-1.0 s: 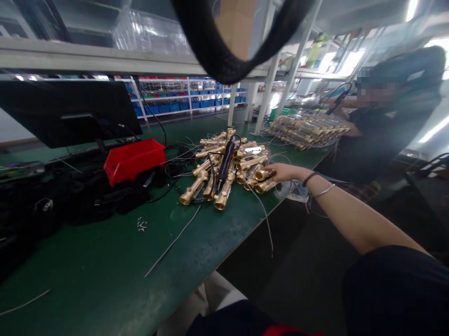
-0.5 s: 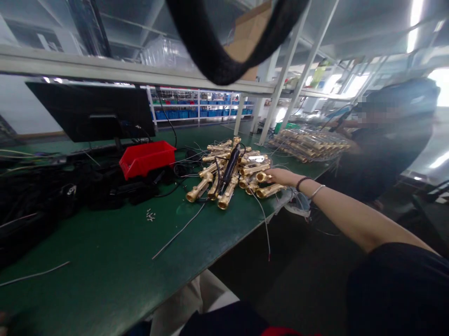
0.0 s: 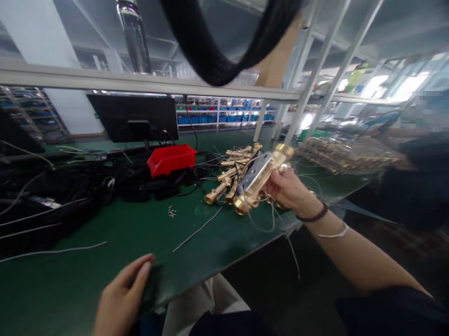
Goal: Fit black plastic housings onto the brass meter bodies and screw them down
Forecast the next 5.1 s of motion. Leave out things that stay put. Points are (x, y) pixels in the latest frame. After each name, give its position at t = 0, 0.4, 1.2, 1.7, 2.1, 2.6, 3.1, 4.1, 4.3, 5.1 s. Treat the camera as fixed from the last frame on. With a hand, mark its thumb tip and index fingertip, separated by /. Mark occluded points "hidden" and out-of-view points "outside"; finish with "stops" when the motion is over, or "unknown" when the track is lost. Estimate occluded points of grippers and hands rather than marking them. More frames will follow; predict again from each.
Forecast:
brass meter body with grey wires: (261, 177) (191, 238) (195, 250) (192, 244) (188, 246) stops
black plastic housing: hidden hidden hidden hidden hidden (172, 188) (178, 209) (152, 208) stops
left hand: (153, 260)/(154, 260) (189, 280)/(184, 243) (189, 274)/(186, 263) (181, 268)/(184, 252) (161, 222)/(166, 217) (167, 194)/(167, 198) (162, 195)/(163, 210) (139, 198)/(157, 198) stops
right hand: (272, 173)/(262, 172) (197, 235)/(190, 231) (176, 273)/(172, 267) (191, 189)/(191, 197) (219, 167)/(210, 176) (212, 179)/(208, 180) (194, 196)/(190, 204) (199, 196)/(196, 199) stops

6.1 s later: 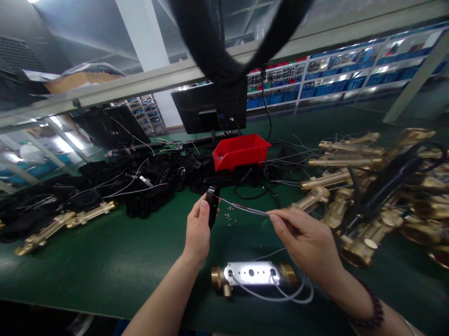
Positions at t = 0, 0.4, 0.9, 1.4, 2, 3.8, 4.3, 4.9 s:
black plastic housing: (212, 206) (227, 217) (227, 216) (247, 227) (249, 230) hidden hidden (254, 245)
left hand: (204, 199)/(212, 196) (219, 205)/(230, 206) (217, 206)/(229, 206) (254, 232)/(254, 219) (255, 234)/(254, 217) unknown
right hand: (274, 217)/(267, 220) (270, 220)/(262, 219) (268, 220)/(261, 219) (262, 223)/(256, 234) (263, 223)/(262, 232) unknown

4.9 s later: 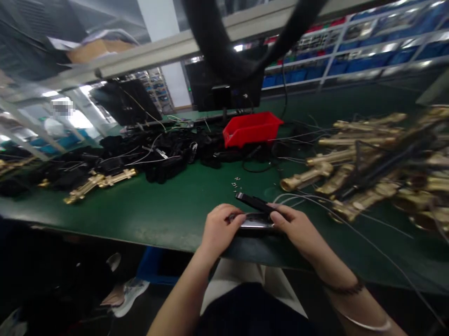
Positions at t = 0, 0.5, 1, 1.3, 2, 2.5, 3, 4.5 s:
brass meter body with grey wires: (254, 224) (251, 222) (252, 221) (251, 223) (252, 220) (251, 224) (253, 225) (262, 227)
black plastic housing: (255, 203) (251, 206) (252, 208) (253, 207) (248, 206) (249, 214) (250, 215) (258, 221)
left hand: (240, 216)/(242, 214) (238, 211)/(238, 195) (236, 211)/(240, 203) (236, 212)/(230, 194) (234, 210)/(238, 205) (232, 216)/(239, 209) (231, 219)/(239, 209) (256, 230)/(253, 211)
right hand: (267, 212)/(261, 210) (262, 212)/(261, 205) (266, 213)/(261, 206) (262, 214)/(256, 202) (264, 208)/(255, 203) (267, 221)/(258, 211) (266, 228)/(260, 216) (242, 190)/(240, 187)

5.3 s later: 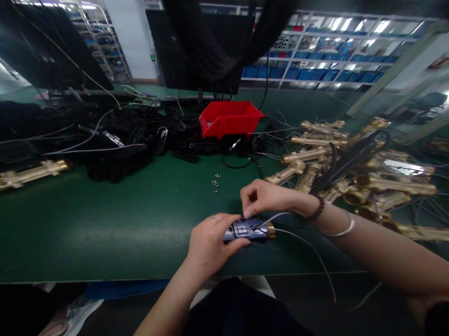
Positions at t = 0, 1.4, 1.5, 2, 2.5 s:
black electric screwdriver: (349, 159) (340, 164) (334, 161) outside (379, 161)
left hand: (243, 240)/(240, 218) (233, 231)/(229, 219) (233, 230)/(230, 219) (235, 233)/(231, 219) (240, 235)/(233, 220)
right hand: (237, 215)/(241, 212) (330, 147)/(341, 129) (332, 152)/(361, 136) (433, 129)/(429, 126) (303, 190)/(325, 158)

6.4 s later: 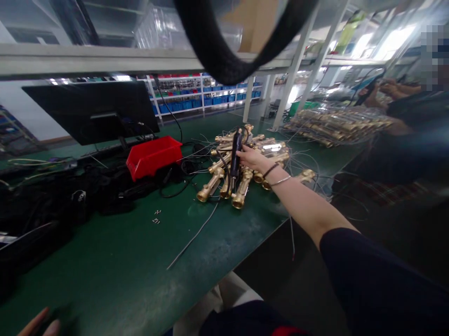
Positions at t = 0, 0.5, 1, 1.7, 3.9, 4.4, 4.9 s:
black electric screwdriver: (236, 154) (235, 163) stops
brass meter body with grey wires: (302, 177) (289, 183) (264, 216) (171, 266) (186, 261) stops
black plastic housing: hidden hidden hidden hidden (72, 296) (87, 291) (124, 242)
right hand: (233, 155)/(230, 149) (298, 183)/(291, 183) (249, 213)/(255, 214) (184, 276)/(186, 272) unknown

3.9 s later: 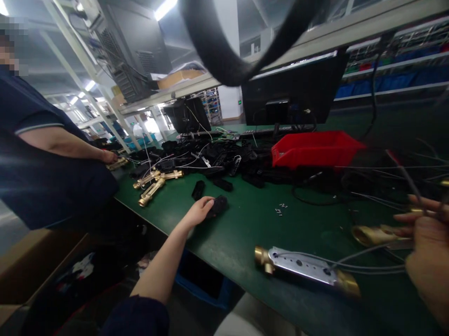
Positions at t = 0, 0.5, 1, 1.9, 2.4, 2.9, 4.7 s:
black plastic housing: (217, 206) (223, 210) (257, 203) (252, 203) (266, 217) (264, 215) hidden
left hand: (211, 201)/(213, 202) (228, 214)/(224, 204) (255, 192)/(263, 196) (253, 197)/(254, 193) (268, 210)/(270, 204) (263, 204)/(269, 205) unknown

